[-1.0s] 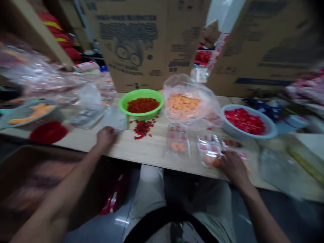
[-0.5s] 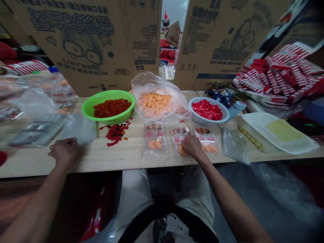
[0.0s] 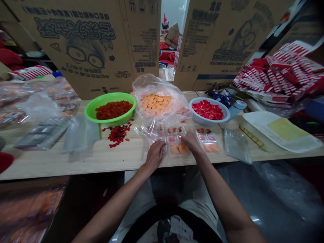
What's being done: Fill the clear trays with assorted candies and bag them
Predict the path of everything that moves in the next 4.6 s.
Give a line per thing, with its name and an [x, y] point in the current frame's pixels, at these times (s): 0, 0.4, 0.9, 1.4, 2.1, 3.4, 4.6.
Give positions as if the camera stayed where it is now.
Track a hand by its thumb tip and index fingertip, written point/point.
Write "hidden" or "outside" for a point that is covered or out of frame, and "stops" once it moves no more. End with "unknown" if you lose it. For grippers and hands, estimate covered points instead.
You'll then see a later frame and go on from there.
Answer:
clear tray of assorted candies: [177, 141] [179, 140] [179, 184] [154, 197] [164, 177] [167, 166] [162, 154]
clear plastic bag: [151, 134] [152, 106] [160, 136] [145, 130] [149, 155] [156, 144] [159, 145]
left hand: [163, 149]/[167, 145] [157, 119]/[159, 113] [148, 143]/[152, 139] [145, 143]/[146, 139] [148, 155]/[148, 156] [142, 148]/[152, 140] [163, 180]/[163, 162]
right hand: [182, 139]/[183, 137] [183, 138]/[185, 136] [183, 165]/[175, 159] [160, 176]/[143, 157] [167, 166]/[155, 151] [169, 156]/[165, 153] [163, 147]/[161, 142]

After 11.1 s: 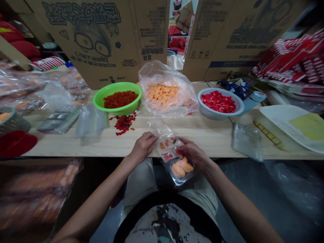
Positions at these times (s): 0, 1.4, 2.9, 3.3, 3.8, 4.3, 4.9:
clear tray of assorted candies: [175, 157] [161, 146] [145, 135] [151, 131] [149, 135] [149, 141] [148, 153]
clear plastic bag: [162, 134] [158, 135] [144, 131] [150, 127] [148, 132] [148, 139] [147, 152]
left hand: [156, 141]/[160, 139] [143, 136]/[148, 132] [151, 148]/[144, 140] [148, 150]/[146, 143] [151, 149]/[153, 141] [149, 168]/[153, 156] [140, 161]/[148, 153]
right hand: [177, 150]/[172, 141] [166, 139]/[167, 128] [145, 132]/[146, 132] [151, 149]/[149, 148] [158, 149]/[150, 148] [166, 165]/[151, 155] unknown

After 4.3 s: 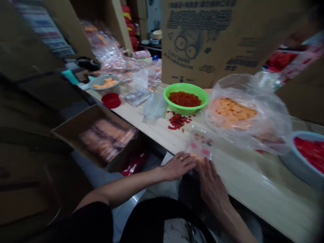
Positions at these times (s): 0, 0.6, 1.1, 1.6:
clear tray of assorted candies: [199, 148] [201, 161] [91, 133] hidden
clear plastic bag: [199, 145] [201, 159] [91, 131] hidden
left hand: [188, 172]/[198, 165] [190, 162]/[200, 160] [88, 135]/[89, 132] [110, 146]/[112, 142]

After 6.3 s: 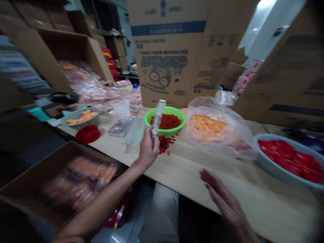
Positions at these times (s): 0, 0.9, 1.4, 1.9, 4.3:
stack of empty clear trays: [158, 119] [234, 189] [224, 187] [240, 183] [291, 214]
empty clear tray: hidden hidden hidden [197, 175] [176, 162]
left hand: [154, 135]/[153, 125] [233, 185]/[231, 183] [228, 182]/[223, 183] [204, 169]/[199, 167] [299, 202]/[278, 198]
right hand: [215, 187]/[209, 170] [233, 184]/[228, 165] [222, 182]/[225, 163] [232, 181]/[246, 162] [295, 211]/[284, 181]

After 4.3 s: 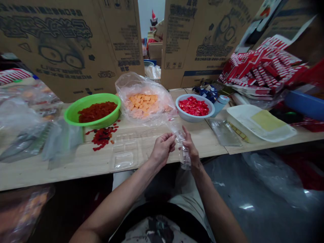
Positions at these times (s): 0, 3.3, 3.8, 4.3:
small pink candy packets: hidden hidden [167, 109] [110, 131]
left hand: [178, 137]/[174, 139] [169, 117]/[170, 112] [165, 113]/[167, 112] [118, 130]/[116, 132]

